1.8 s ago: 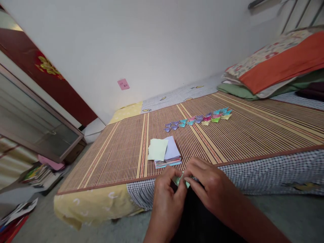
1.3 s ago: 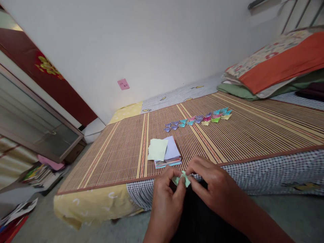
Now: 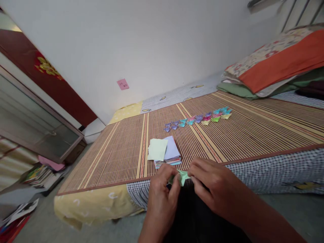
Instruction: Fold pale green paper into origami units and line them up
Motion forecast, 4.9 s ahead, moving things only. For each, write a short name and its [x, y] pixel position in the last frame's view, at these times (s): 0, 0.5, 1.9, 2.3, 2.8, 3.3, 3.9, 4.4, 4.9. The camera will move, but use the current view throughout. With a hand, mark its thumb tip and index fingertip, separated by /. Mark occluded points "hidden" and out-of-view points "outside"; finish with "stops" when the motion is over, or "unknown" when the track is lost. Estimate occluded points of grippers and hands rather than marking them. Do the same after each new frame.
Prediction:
pale green folded origami unit: [183, 177] [187, 178] [183, 178] [181, 178] [182, 183] [181, 185] stops
left hand: [178, 174]/[183, 183] [183, 178]/[189, 184] [182, 173]/[186, 180] [180, 174]/[182, 176] [180, 176]/[188, 180] [182, 177]/[183, 187] [181, 177]/[184, 186] [179, 174]/[180, 174] [180, 175]/[180, 177]
right hand: [195, 176]/[191, 185] [196, 174]/[195, 181] [190, 171]/[190, 177] [187, 171]/[188, 178] [188, 175]/[188, 182] [185, 176]/[186, 183] [185, 178]/[183, 185] [182, 178]/[182, 189] [183, 177]/[181, 185]

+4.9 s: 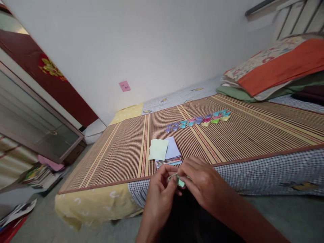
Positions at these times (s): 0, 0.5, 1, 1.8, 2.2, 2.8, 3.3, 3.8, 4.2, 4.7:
pale green folded origami unit: [180, 182] [180, 181] [182, 183] [180, 176] [183, 176] [184, 171] [184, 170] [194, 152] [191, 151] [183, 138]
left hand: [182, 171]/[181, 174] [181, 171]/[180, 173] [183, 170]/[181, 174] [177, 169]/[179, 167] [180, 166]/[178, 171] [175, 163]/[175, 164] [176, 166]/[177, 162] [182, 161]/[178, 155] [189, 152]/[191, 146] [186, 140]/[186, 136]
right hand: [184, 174]/[182, 181] [183, 174]/[177, 179] [182, 174]/[181, 183] [186, 170]/[184, 178] [184, 167]/[183, 174] [188, 166]/[188, 172] [188, 165]/[188, 173] [198, 150]/[197, 155] [195, 148]/[194, 150] [188, 137]/[187, 139]

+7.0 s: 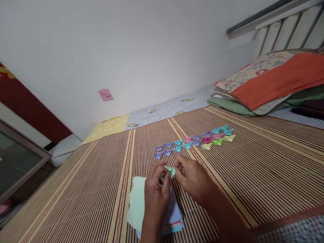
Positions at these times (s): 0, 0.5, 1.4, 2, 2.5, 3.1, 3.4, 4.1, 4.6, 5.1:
pale green folded origami unit: [171, 171] [169, 171] [167, 171] [167, 171] [174, 172] [170, 172] [171, 174] [169, 174] [170, 181] [172, 180]
left hand: [167, 172]/[171, 177] [167, 171]/[171, 176] [165, 172]/[168, 176] [165, 172]/[170, 177] [169, 174]/[176, 176] [168, 173]/[172, 175] [170, 173]/[172, 176] [166, 171]/[164, 164] [171, 171]/[166, 169] [170, 170]/[167, 167]
right hand: [178, 169]/[177, 172] [176, 171]/[174, 173] [176, 165]/[178, 175] [174, 170]/[174, 173] [180, 170]/[179, 174] [175, 169]/[174, 172] [175, 172]/[172, 174] [172, 171]/[172, 177] [172, 174]/[171, 179] [174, 174]/[172, 180]

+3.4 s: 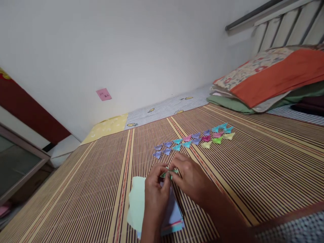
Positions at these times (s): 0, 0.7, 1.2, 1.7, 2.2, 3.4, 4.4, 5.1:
pale green folded origami unit: [170, 173] [169, 173] [170, 181] [172, 180] [168, 174] [205, 155] hidden [195, 149]
left hand: [169, 172]/[172, 176] [166, 170]/[163, 164] [170, 170]/[165, 168] [170, 169]/[167, 167] [164, 171]/[166, 170] [148, 166]/[151, 170] [154, 165]/[156, 171] [152, 166]/[154, 170]
right hand: [174, 171]/[172, 174] [171, 171]/[171, 176] [171, 173]/[170, 178] [173, 173]/[172, 179] [173, 170]/[173, 177] [212, 152]/[212, 157] unknown

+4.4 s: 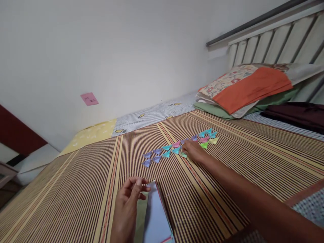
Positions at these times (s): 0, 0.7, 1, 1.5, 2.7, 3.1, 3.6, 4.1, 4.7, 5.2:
pale green creased paper sheet: [141, 213] [141, 213] [141, 213] [141, 213] [140, 189] [136, 180] [137, 187] [141, 185] [149, 207] [141, 188]
left hand: [142, 178]/[144, 183] [139, 178]/[143, 182] [136, 178]/[140, 183] [110, 184]/[113, 185] [117, 186]/[127, 182] [126, 183]/[121, 174] [134, 184]/[135, 176] [131, 185]/[132, 180] [151, 200]/[151, 198] [140, 180]/[141, 187]

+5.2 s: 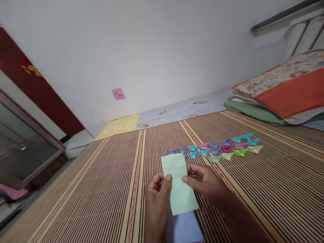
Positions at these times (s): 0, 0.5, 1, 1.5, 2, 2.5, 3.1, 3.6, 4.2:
pale green creased paper sheet: [179, 184] [176, 178] [179, 181] [186, 188] [182, 185] [184, 177] [179, 178] [173, 168] [177, 169]
left hand: [172, 175]/[171, 182] [168, 173]/[167, 182] [176, 176]/[176, 172] [170, 178]/[172, 179] [182, 180]/[178, 180] [176, 177]/[177, 184] [174, 176]/[173, 176] [181, 175]/[181, 177] [169, 172]/[174, 172]
right hand: [181, 177]/[180, 179] [183, 176]/[181, 176] [183, 174]/[183, 178] [189, 173]/[186, 177] [182, 173]/[182, 174] [187, 169]/[190, 173] [187, 173]/[185, 175] [192, 165]/[184, 162] [187, 164]/[183, 163]

